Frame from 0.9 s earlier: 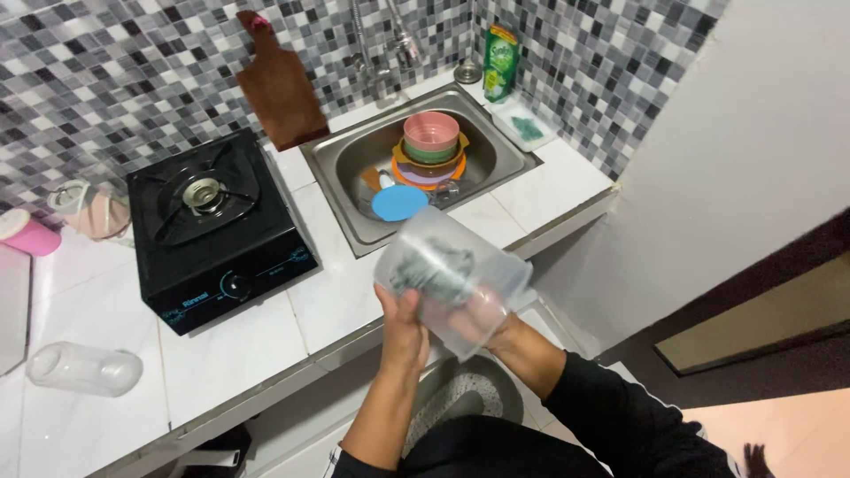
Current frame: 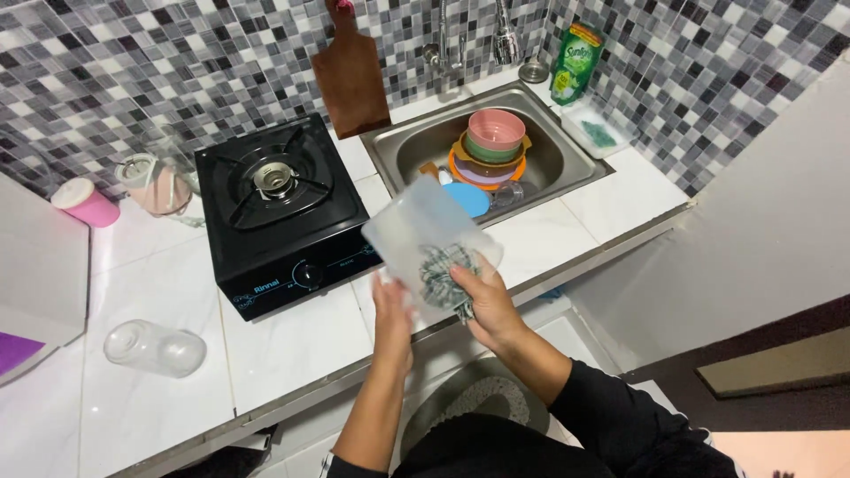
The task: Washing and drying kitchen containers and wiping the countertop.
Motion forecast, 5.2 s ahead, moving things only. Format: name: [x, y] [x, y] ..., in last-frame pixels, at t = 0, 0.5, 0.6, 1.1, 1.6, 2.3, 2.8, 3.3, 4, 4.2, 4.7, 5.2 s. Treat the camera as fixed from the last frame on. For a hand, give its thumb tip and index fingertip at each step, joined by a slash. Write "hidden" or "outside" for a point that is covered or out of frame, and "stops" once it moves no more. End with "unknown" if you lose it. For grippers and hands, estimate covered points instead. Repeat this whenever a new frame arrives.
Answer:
translucent plastic pitcher: [429, 246] [427, 238] [423, 236] [468, 256] [495, 290] [443, 241] [380, 272] [311, 311] [135, 276] [123, 261] [115, 235] [107, 235]
green checkered cloth: [449, 279] [466, 312] [485, 311] [501, 226] [458, 236] [475, 288] [429, 214] [395, 309] [230, 278] [194, 270] [134, 242] [114, 250]
left hand: [395, 284]/[382, 269] [395, 270]/[406, 252] [392, 265]/[401, 249] [447, 278]/[454, 258] [452, 277]/[469, 268] [428, 282]/[420, 272] [401, 313]/[395, 307] [337, 355]/[326, 346] [144, 357]/[156, 339] [111, 355]/[72, 334] [176, 378]/[96, 361] [176, 386]/[123, 358]
right hand: [454, 267]/[447, 247] [458, 302]/[450, 291] [474, 297]/[466, 289] [477, 267]/[472, 242] [480, 238]/[465, 235] [492, 245]/[464, 236] [433, 232]/[430, 210] [369, 270]/[364, 290] [237, 277]/[185, 246] [206, 260]/[171, 240] [134, 240]/[128, 222] [116, 249]/[112, 233]

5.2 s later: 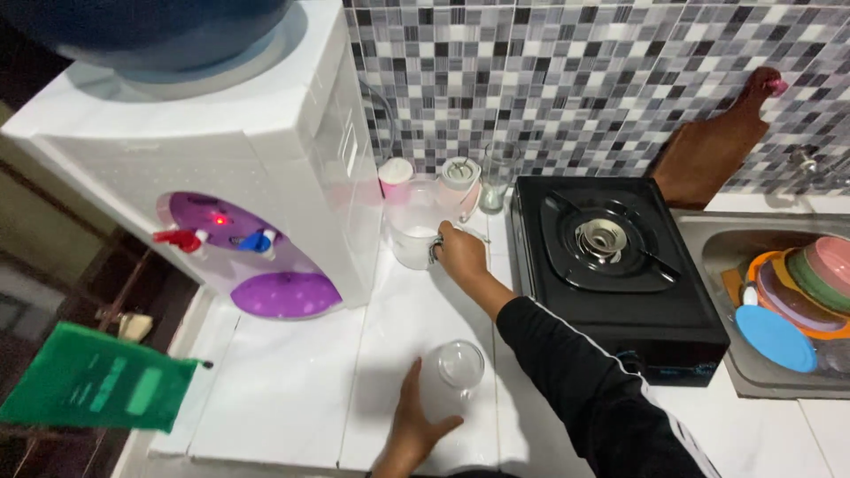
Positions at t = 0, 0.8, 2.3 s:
translucent plastic pitcher: [418, 223] [405, 205] [405, 205]
green checkered cloth: [436, 248] [439, 282] outside
clear cylindrical jar: [453, 376] [453, 376] [701, 374]
left hand: [457, 417]/[413, 358] [463, 414]/[430, 351] [733, 415]/[697, 366]
right hand: [438, 248]/[442, 232] [430, 272]/[426, 233] outside

